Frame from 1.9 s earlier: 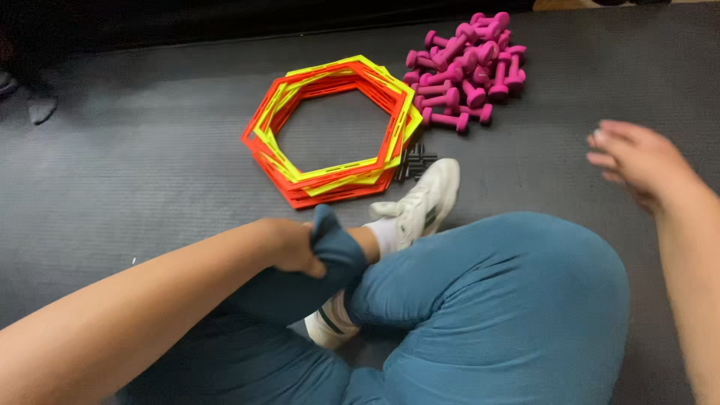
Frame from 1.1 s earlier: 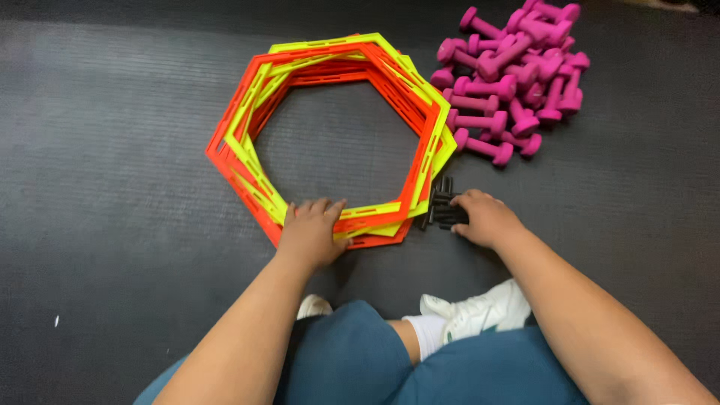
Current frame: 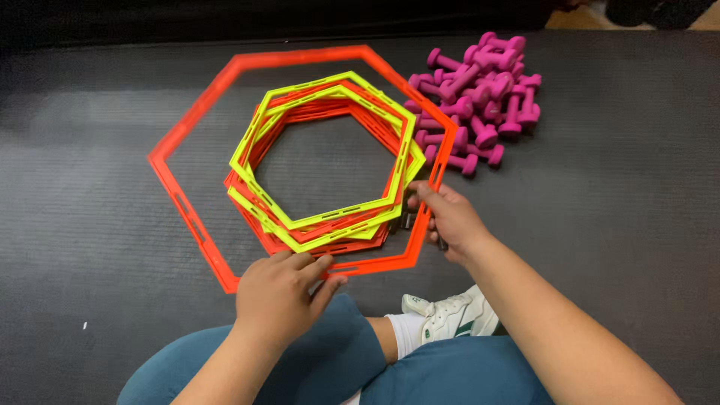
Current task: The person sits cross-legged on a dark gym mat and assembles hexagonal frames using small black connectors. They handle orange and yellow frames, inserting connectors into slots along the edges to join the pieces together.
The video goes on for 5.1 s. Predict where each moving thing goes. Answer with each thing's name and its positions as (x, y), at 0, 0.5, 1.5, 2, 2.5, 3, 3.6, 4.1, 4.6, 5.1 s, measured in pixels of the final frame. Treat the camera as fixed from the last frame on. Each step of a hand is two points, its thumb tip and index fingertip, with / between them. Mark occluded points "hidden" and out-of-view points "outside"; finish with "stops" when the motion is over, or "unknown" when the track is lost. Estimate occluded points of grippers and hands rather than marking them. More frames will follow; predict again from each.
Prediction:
orange hexagonal frame: (304, 163) (330, 199) (269, 167) (278, 169) (323, 188) (328, 197) (311, 188) (319, 179) (329, 194) (313, 198)
small black connector: (442, 241) (429, 241) (401, 240) (403, 232) (406, 234) (406, 235) (401, 237) (401, 239) (398, 254) (395, 254)
left hand: (343, 277)/(328, 260) (386, 279)/(379, 267) (380, 245)/(374, 258) (386, 256)/(384, 248) (395, 262)/(387, 256) (404, 256)/(402, 245) (398, 259)/(393, 253) (393, 261)/(388, 253) (398, 255)/(400, 258) (391, 258)/(393, 264)
right hand: (425, 186)/(412, 188) (392, 220)/(392, 232) (397, 234)/(397, 226) (403, 220)/(405, 210) (398, 217)/(406, 209) (392, 218)/(396, 218) (388, 222)/(395, 223) (398, 230)/(394, 220) (392, 236)/(391, 224) (391, 244)/(391, 231)

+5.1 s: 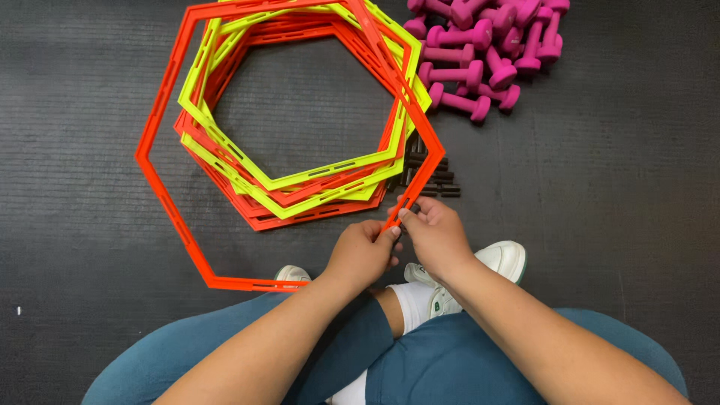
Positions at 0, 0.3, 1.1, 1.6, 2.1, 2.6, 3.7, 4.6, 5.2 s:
orange hexagonal frame: (290, 146) (277, 142) (309, 158) (307, 158) (311, 158) (303, 154) (308, 156) (329, 161) (329, 158)
small black connector: (403, 223) (403, 224) (410, 217) (412, 208) (416, 217) (417, 217) (415, 217) (422, 238) (422, 238)
left hand: (400, 229)/(399, 233) (398, 229)/(397, 233) (398, 235)/(396, 236) (399, 238)/(399, 237) (401, 244)/(399, 242) (404, 244)/(402, 247) (409, 243)/(403, 239) (412, 244)/(414, 251) (407, 253)/(411, 249)
right hand: (399, 212)/(397, 194) (397, 211)/(397, 197) (401, 210)/(401, 200) (395, 218)/(396, 227) (406, 197)/(405, 202) (406, 193)/(408, 206) (419, 179)/(413, 194) (412, 211)/(425, 228) (415, 209)/(423, 235)

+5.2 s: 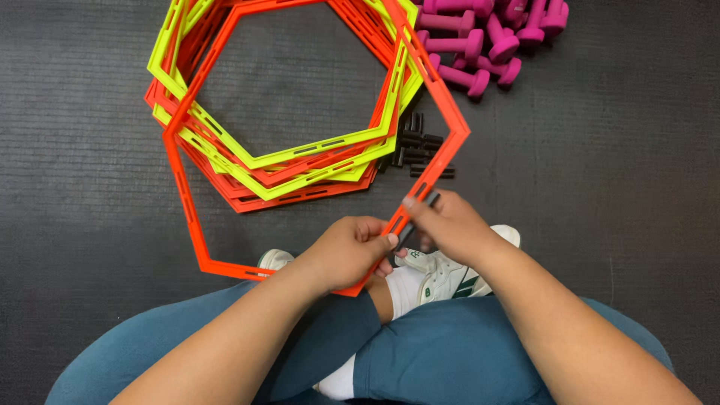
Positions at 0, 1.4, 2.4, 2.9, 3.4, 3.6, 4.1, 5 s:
orange hexagonal frame: (315, 135) (254, 124) (271, 160) (283, 144) (293, 138) (297, 137) (234, 124) (295, 129)
small black connector: (414, 223) (395, 194) (393, 224) (398, 217) (400, 205) (403, 213) (403, 198) (404, 187)
left hand: (399, 238)/(403, 234) (380, 213)/(378, 205) (379, 234)/(381, 226) (393, 224)/(390, 221) (393, 220)/(393, 224) (389, 235)/(390, 230) (388, 231)/(385, 225) (384, 219)/(382, 216)
right hand: (408, 192)/(415, 219) (379, 199)/(373, 198) (397, 191)/(392, 199) (397, 194)/(391, 200) (402, 184)/(394, 185) (411, 184)/(400, 188) (380, 208)/(382, 202) (382, 194)/(382, 195)

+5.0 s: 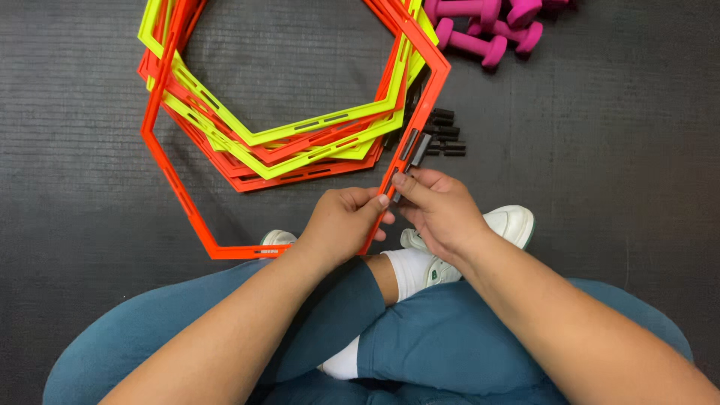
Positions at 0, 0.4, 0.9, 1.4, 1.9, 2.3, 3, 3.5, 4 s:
orange hexagonal frame: (292, 101) (289, 104) (287, 106) (256, 108) (174, 124) (178, 111) (118, 317) (167, 362) (181, 357)
yellow hexagonal frame: (277, 28) (277, 28) (277, 28) (277, 28) (260, 4) (269, 6) (476, 84) (471, 133) (462, 133)
small black connector: (409, 164) (410, 161) (407, 153) (390, 143) (312, 98) (316, 94) (336, 155) (350, 200) (351, 211)
left hand: (388, 199)/(386, 196) (392, 205)/(392, 197) (391, 193)/(392, 184) (382, 190)/(375, 178) (322, 147)/(314, 142) (319, 147)/(316, 144) (337, 158)/(346, 138) (360, 250)/(330, 185) unknown
right hand: (386, 172)/(386, 173) (391, 168)/(398, 164) (392, 158)/(390, 158) (372, 151)/(385, 141) (332, 110)/(332, 100) (317, 132)/(317, 120) (395, 126)/(397, 125) (346, 192)/(352, 186) (345, 212)/(357, 195)

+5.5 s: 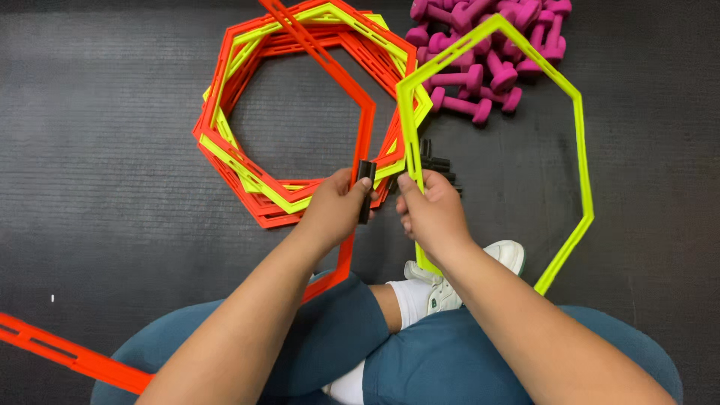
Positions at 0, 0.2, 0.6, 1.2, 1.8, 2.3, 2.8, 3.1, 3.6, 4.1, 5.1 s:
orange hexagonal frame: (169, 169) (184, 173) (196, 159) (255, 219) (249, 153) (253, 146) (273, 142) (250, 176) (208, 281) (179, 240) (207, 287)
yellow hexagonal frame: (497, 163) (491, 182) (499, 179) (517, 171) (502, 144) (503, 145) (517, 143) (521, 156) (489, 187) (473, 184) (470, 185)
small black connector: (366, 191) (374, 200) (394, 200) (406, 244) (407, 235) (407, 239) (413, 237) (410, 240) (389, 248) (381, 219) (383, 208)
stack of orange and yellow hexagonal frames: (312, 114) (312, 114) (312, 114) (313, 112) (296, 39) (302, 44) stops
pile of black connectors: (436, 169) (436, 169) (436, 169) (436, 169) (436, 169) (426, 173) (393, 120) (373, 119) stops
left hand: (371, 181)/(372, 178) (380, 189)/(379, 196) (398, 203)/(387, 199) (352, 223)/(354, 157) (319, 131)/(327, 99) (421, 193)/(451, 150) (409, 127)/(414, 120) (403, 151)/(408, 137) (405, 282)/(400, 267) (373, 209)/(379, 202) (374, 197)/(378, 194)
right hand: (400, 177)/(402, 180) (399, 173)/(397, 177) (388, 169)/(401, 167) (399, 190)/(410, 175) (410, 182)/(416, 169) (410, 184)/(419, 168) (416, 182)/(425, 161) (413, 182)/(421, 163) (390, 200)/(390, 195) (392, 202)/(394, 189) (388, 215)/(394, 190)

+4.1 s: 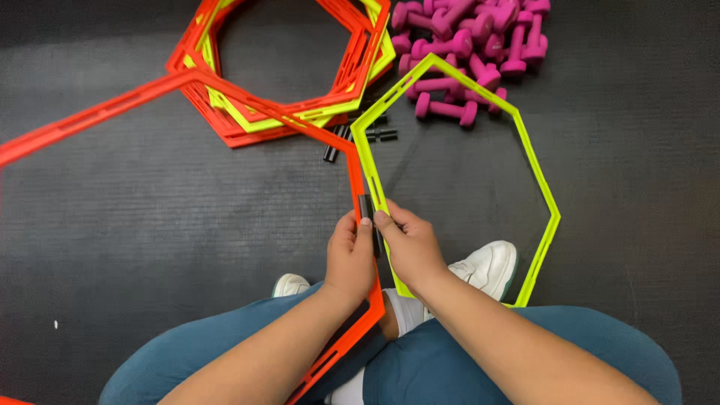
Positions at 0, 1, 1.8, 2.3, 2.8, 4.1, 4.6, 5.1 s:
orange hexagonal frame: (169, 259) (199, 304) (219, 264) (230, 243) (228, 238) (233, 243) (237, 259) (230, 265)
yellow hexagonal frame: (456, 186) (454, 187) (456, 182) (470, 170) (473, 171) (499, 179) (481, 184) (476, 186)
small black connector: (369, 225) (371, 214) (390, 220) (395, 220) (390, 218) (398, 218) (395, 224) (390, 231)
left hand: (361, 215)/(367, 209) (361, 204)/(365, 200) (395, 195)/(396, 199) (404, 194)/(409, 199) (397, 187)/(400, 198) (400, 189)/(402, 195) (400, 198)/(400, 204) (406, 232)/(406, 233)
right hand: (377, 209)/(379, 195) (375, 221)/(380, 196) (396, 229)/(393, 219) (397, 237)/(390, 232) (391, 231)/(387, 228) (397, 203)/(392, 199) (404, 240)/(395, 232) (398, 248)/(392, 238)

